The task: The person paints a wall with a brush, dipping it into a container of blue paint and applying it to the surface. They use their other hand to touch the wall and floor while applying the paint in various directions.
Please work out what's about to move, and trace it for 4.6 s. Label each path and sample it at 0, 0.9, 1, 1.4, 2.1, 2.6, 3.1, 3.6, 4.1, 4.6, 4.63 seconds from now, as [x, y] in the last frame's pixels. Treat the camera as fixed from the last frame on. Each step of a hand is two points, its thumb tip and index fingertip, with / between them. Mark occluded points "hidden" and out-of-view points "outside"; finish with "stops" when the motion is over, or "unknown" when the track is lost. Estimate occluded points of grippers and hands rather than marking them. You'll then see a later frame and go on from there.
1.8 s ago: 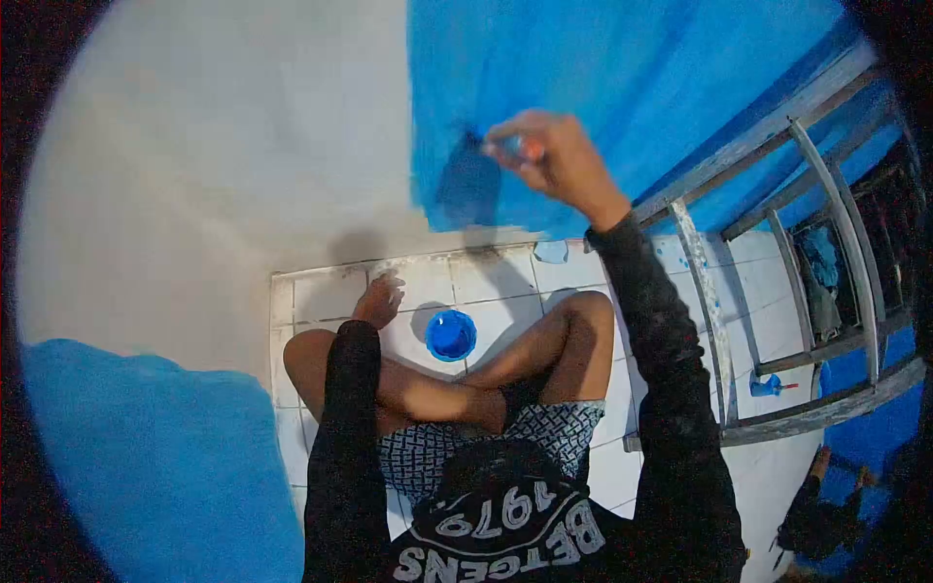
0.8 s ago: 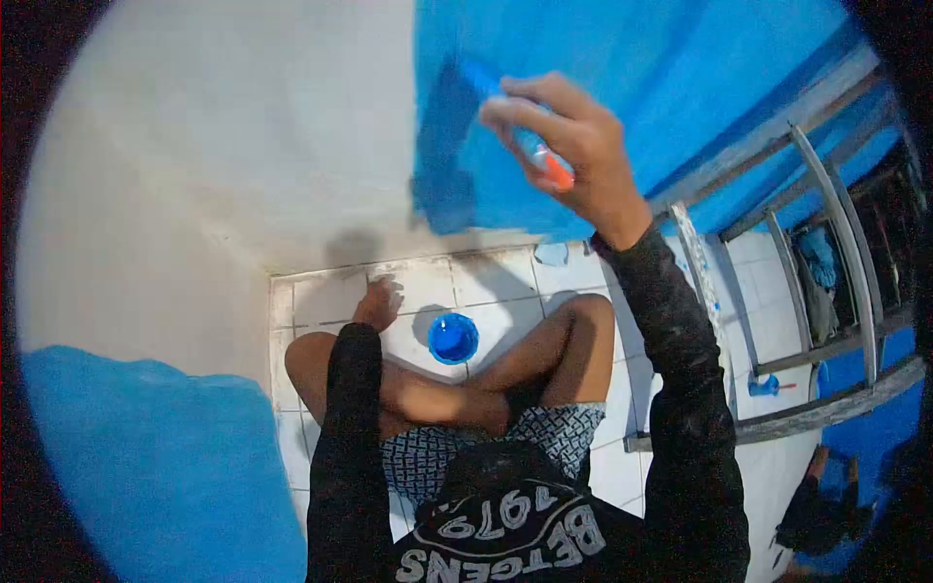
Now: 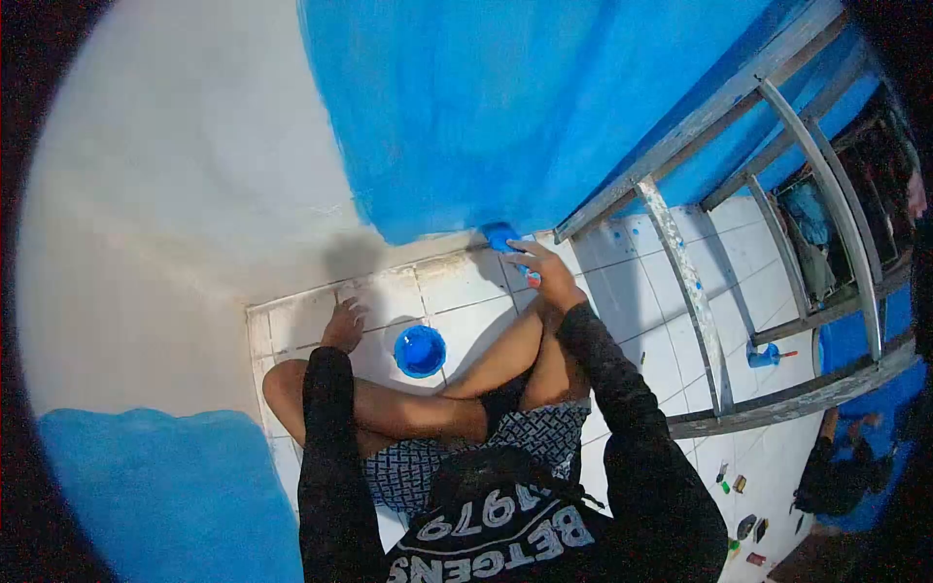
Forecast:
blue paintbrush with orange handle tip: [513, 251] [558, 198] [571, 179] [536, 221] [523, 236] [458, 343] [426, 350] [438, 346] [449, 336] [447, 340] [438, 343]
left hand: [362, 322]/[366, 312] [366, 320]/[368, 308] [364, 321]/[367, 310] [365, 324]/[366, 311] [360, 320]/[360, 308] [359, 309]/[355, 290] [359, 302]/[358, 295] [358, 304]/[356, 291] [358, 306]/[357, 294] stops
right hand: [529, 280]/[506, 258] [566, 234]/[550, 206] [581, 213]/[569, 179] [545, 227]/[530, 212] [532, 248]/[535, 229] [465, 335]/[466, 336] [414, 347]/[420, 342] [426, 342]/[435, 342] [445, 328]/[455, 329] [453, 346]/[449, 333] [455, 354]/[444, 340]

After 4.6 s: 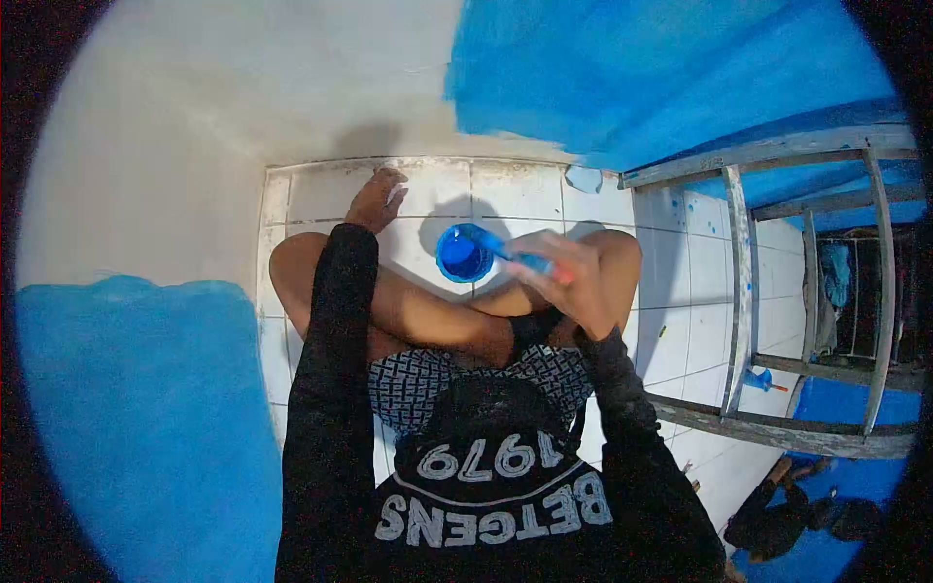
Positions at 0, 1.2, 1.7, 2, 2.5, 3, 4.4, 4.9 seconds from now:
blue paintbrush with orange handle tip: [507, 252] [512, 276] [546, 238] [555, 237] [548, 238] [567, 186] [531, 188] [584, 181]
right hand: [522, 270]/[517, 251] [533, 307]/[517, 284] [565, 229]/[562, 236] [561, 239]/[573, 223] [559, 233]/[569, 232] [604, 211]/[588, 205] [540, 211]/[545, 198] [580, 205]/[588, 201]

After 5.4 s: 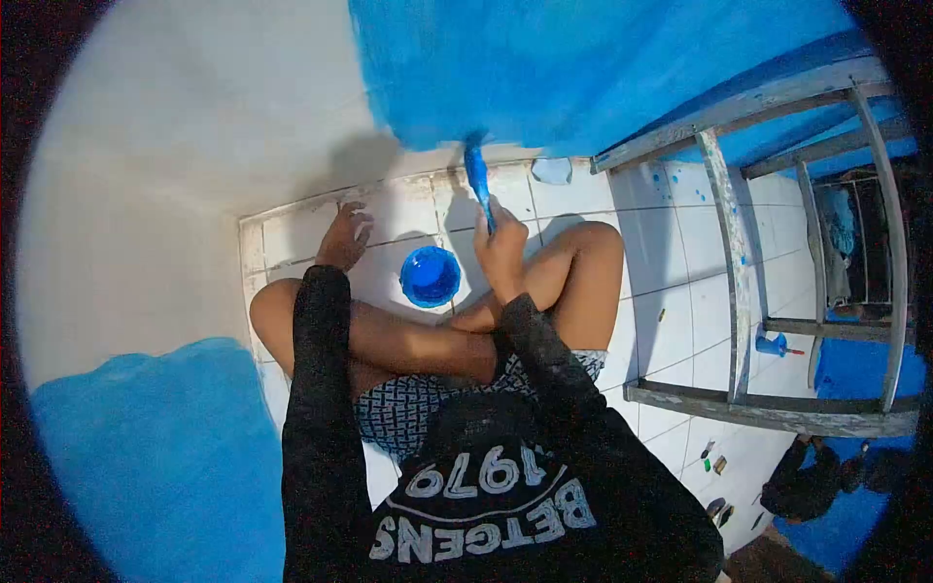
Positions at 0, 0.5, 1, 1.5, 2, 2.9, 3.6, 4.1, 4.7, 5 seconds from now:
blue paintbrush with orange handle tip: [480, 182] [577, 180] [490, 191] [571, 180] [526, 186] [533, 183] [571, 184] [549, 183] [505, 184] [487, 185]
left hand: [368, 230]/[369, 221] [364, 231]/[366, 222] [366, 210]/[368, 186] [364, 215]/[366, 180] [364, 216]/[366, 183] [362, 216]/[368, 186] stops
right hand: [487, 209]/[491, 197] [569, 200]/[571, 196] [508, 217]/[511, 202] [564, 199]/[565, 204] [533, 204]/[529, 211] [533, 194]/[534, 204] [561, 196]/[561, 203] [543, 190]/[544, 199] [502, 195]/[506, 206] [484, 198]/[488, 208]

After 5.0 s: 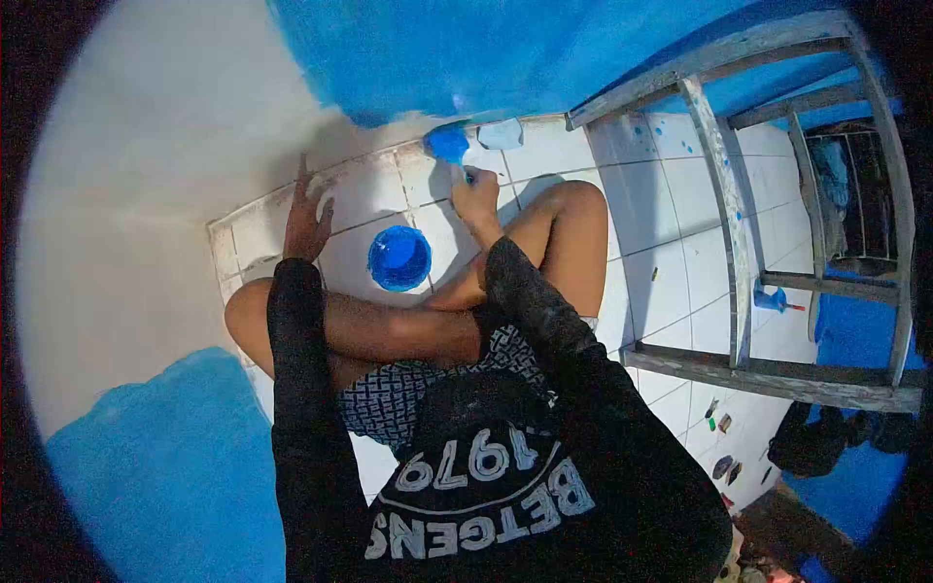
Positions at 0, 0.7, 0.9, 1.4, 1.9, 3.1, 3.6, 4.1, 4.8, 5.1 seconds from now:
blue paintbrush with orange handle tip: [453, 153] [513, 139] [475, 144] [461, 164] [422, 161] [481, 133] [509, 110] [448, 142] [471, 122] [470, 125]
right hand: [451, 167]/[458, 177] [506, 154]/[509, 168] [465, 155]/[470, 164] [466, 180]/[464, 193] [419, 173]/[426, 184] [501, 144]/[511, 131] [540, 123]/[562, 109] [461, 144]/[453, 124] [487, 143]/[473, 119] [489, 139]/[468, 123]

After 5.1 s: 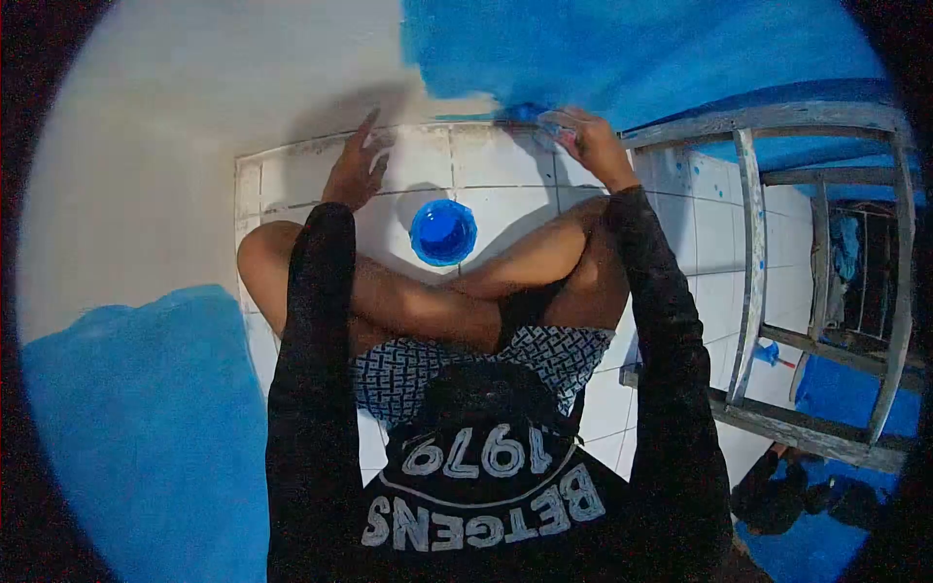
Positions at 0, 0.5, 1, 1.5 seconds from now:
blue paintbrush with orange handle tip: [542, 121] [545, 127] [536, 117] [522, 110]
right hand: [556, 139]/[541, 119] [556, 142]/[543, 120] [545, 130]/[539, 110] [533, 126]/[527, 107]

